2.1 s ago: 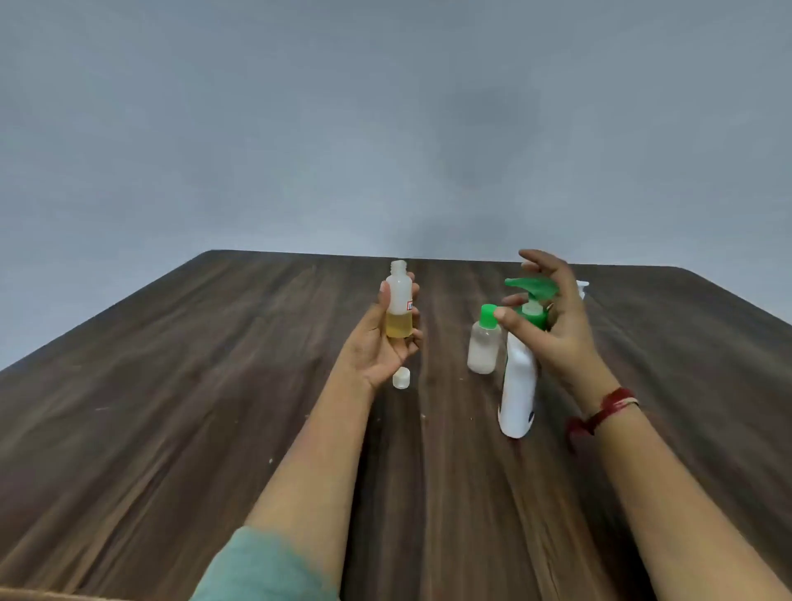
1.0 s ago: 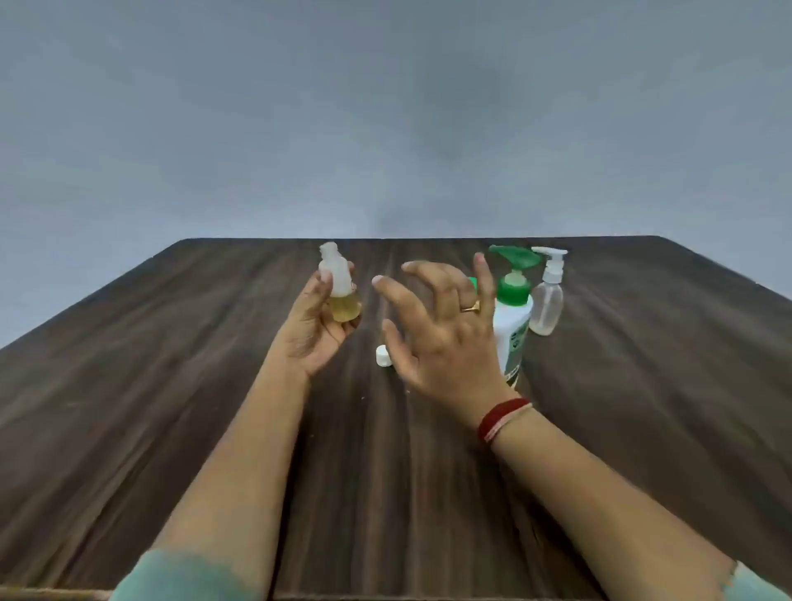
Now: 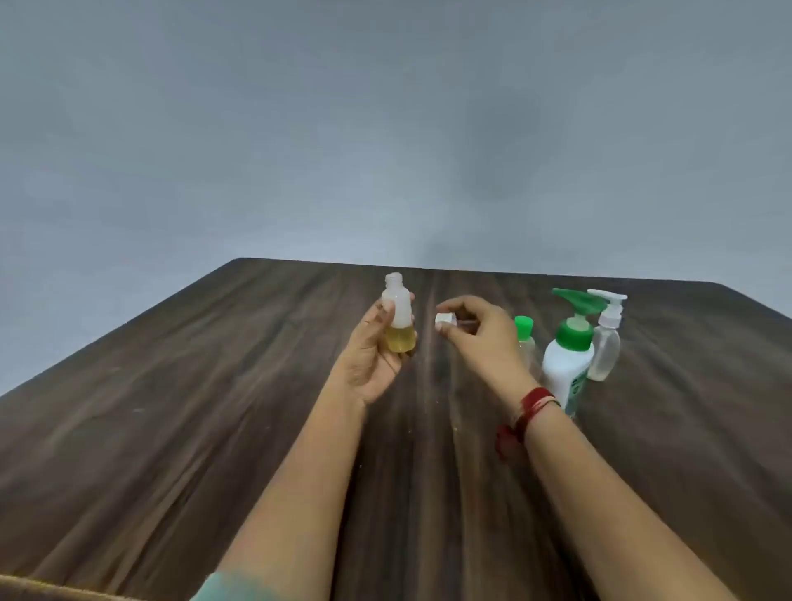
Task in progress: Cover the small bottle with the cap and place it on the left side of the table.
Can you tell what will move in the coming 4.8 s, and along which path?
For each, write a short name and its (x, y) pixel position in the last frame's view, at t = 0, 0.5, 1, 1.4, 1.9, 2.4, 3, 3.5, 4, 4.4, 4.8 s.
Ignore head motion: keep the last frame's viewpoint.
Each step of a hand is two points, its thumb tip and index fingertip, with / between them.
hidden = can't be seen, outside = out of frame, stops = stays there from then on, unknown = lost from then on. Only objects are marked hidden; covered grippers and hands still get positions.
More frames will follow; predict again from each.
small translucent bottle with yellow liquid: (398, 316) (423, 331) (422, 330) (423, 330) (427, 331) (428, 330) (419, 328) (418, 329) (423, 330) (409, 322) (413, 325)
small white cap: (445, 321) (440, 278) (438, 272) (429, 281) (436, 284) (434, 286) (422, 287) (419, 287) (426, 287) (406, 284) (412, 287)
left hand: (396, 308)/(408, 291) (426, 320)/(442, 308) (423, 319)/(439, 307) (425, 318)/(442, 307) (433, 318)/(445, 310) (437, 320)/(442, 304) (425, 319)/(434, 306) (424, 318)/(434, 305) (428, 318)/(442, 302) (408, 314)/(420, 299) (416, 314)/(428, 300)
right hand: (439, 323)/(433, 310) (441, 285)/(440, 258) (434, 278)/(430, 256) (422, 288)/(439, 278) (429, 284)/(426, 268) (410, 284)/(439, 283) (416, 290)/(406, 276) (433, 287)/(416, 270) (408, 294)/(425, 253) (440, 281)/(434, 254) (432, 281)/(422, 250)

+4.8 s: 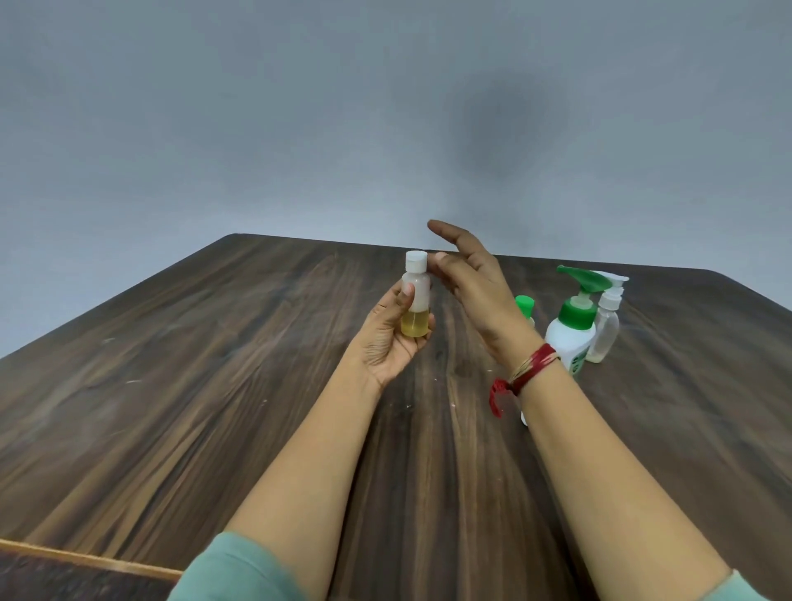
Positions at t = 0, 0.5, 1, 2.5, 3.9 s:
small translucent bottle with yellow liquid: (416, 301) (423, 306) (419, 304) (423, 306) (338, 317)
small white cap: (416, 261) (425, 265) (419, 262) (430, 269) (336, 288)
left hand: (419, 288)/(430, 277) (427, 294)/(440, 282) (421, 291)/(438, 281) (433, 308)/(425, 292) (343, 315)/(329, 309)
right hand: (436, 257)/(427, 225) (433, 270)/(420, 255) (424, 266)/(408, 250) (429, 269)/(427, 257) (402, 327)/(420, 297)

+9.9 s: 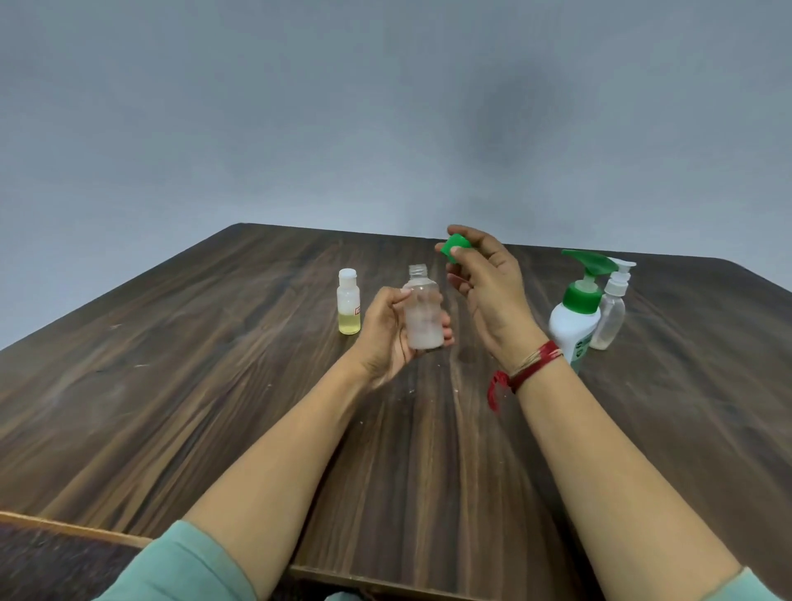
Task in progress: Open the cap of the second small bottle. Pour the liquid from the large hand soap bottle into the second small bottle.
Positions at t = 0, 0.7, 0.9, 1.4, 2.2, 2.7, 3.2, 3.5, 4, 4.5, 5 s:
small clear plastic bottle: (422, 311) (376, 285) (362, 280) (372, 284) (410, 301) (448, 302) (467, 313) (453, 308) stops
small green cap: (457, 247) (430, 311) (406, 325) (396, 331) stops
large white soap bottle with green pump: (570, 335) (570, 335) (570, 335) (570, 335) (570, 335) (557, 336) (555, 300) (548, 303) (545, 317) (561, 303) (562, 295)
left hand: (410, 292)/(442, 300) (378, 270)/(382, 270) (359, 269)/(366, 267) (362, 275)/(389, 274) (407, 295)/(424, 286) (451, 288)/(459, 288) (464, 305)/(474, 296) (451, 300)/(462, 290) (449, 298)/(467, 296) (452, 300)/(477, 300) (448, 298)/(475, 302)
right hand: (451, 252)/(449, 234) (422, 317)/(423, 297) (400, 333)/(402, 318) (415, 281)/(419, 265) (530, 307)/(646, 252) (521, 335)/(588, 266) (518, 312)/(519, 194) (506, 319)/(495, 203) (517, 333)/(472, 226) (530, 317)/(470, 229) (525, 313)/(460, 225)

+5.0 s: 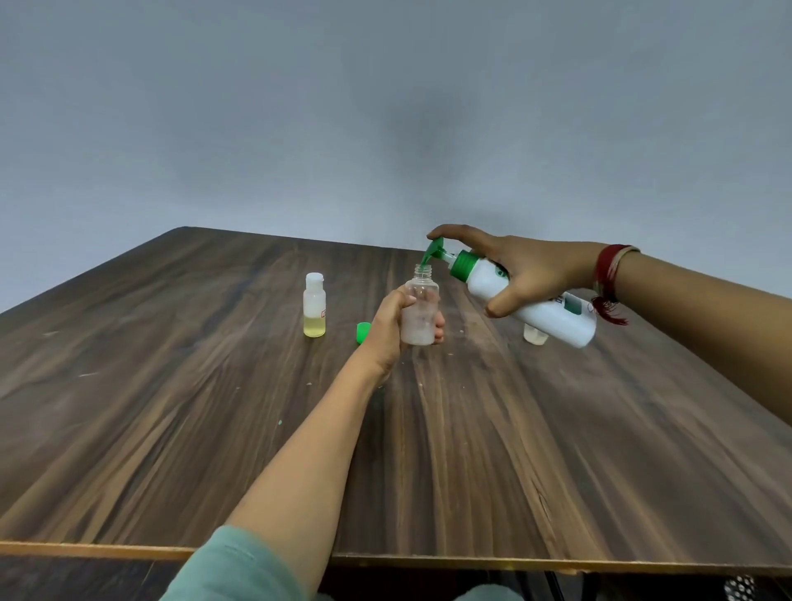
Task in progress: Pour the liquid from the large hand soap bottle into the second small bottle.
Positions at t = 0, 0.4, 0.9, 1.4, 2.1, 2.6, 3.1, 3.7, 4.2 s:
large white soap bottle with green pump: (514, 294) (508, 294) (514, 287) (502, 284) (496, 286) (502, 285) stops
left hand: (415, 298)/(438, 302) (415, 298)/(436, 302) (412, 297)/(436, 303) (404, 290)/(429, 299) (398, 288)/(427, 301) (406, 289)/(435, 308) (404, 289)/(435, 307) (401, 288)/(432, 304) (398, 285)/(431, 303)
right hand: (484, 310)/(427, 233) (477, 306)/(429, 240) (481, 307)/(422, 233) (469, 302)/(410, 219) (465, 302)/(405, 222) (474, 302)/(422, 243) (473, 303)/(422, 239) (475, 300)/(412, 229) (472, 303)/(407, 216)

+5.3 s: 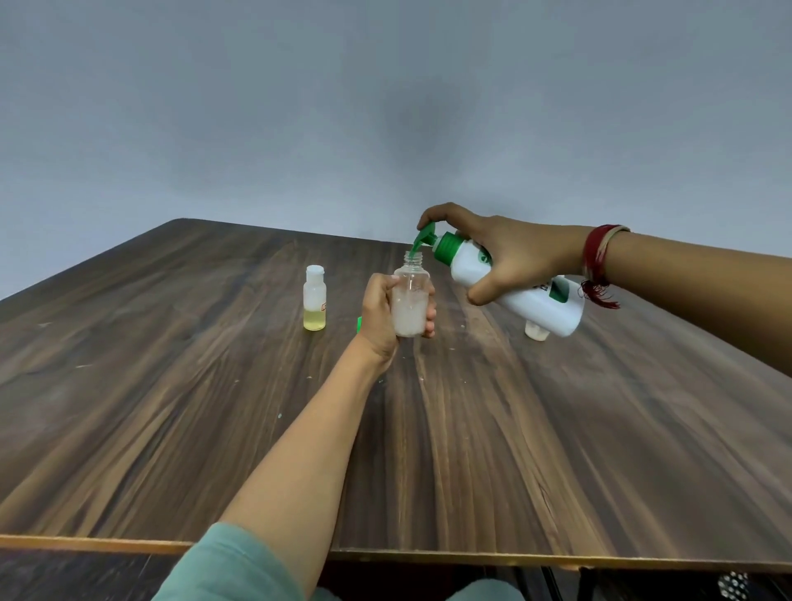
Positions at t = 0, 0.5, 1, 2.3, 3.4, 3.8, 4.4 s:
large white soap bottle with green pump: (497, 279) (508, 277) (511, 278) (508, 279) (513, 277) stops
right hand: (468, 294)/(418, 228) (473, 295)/(427, 231) (470, 297)/(416, 222) (471, 295)/(412, 217) (477, 295)/(415, 207) (477, 297)/(429, 228) (481, 298)/(426, 229)

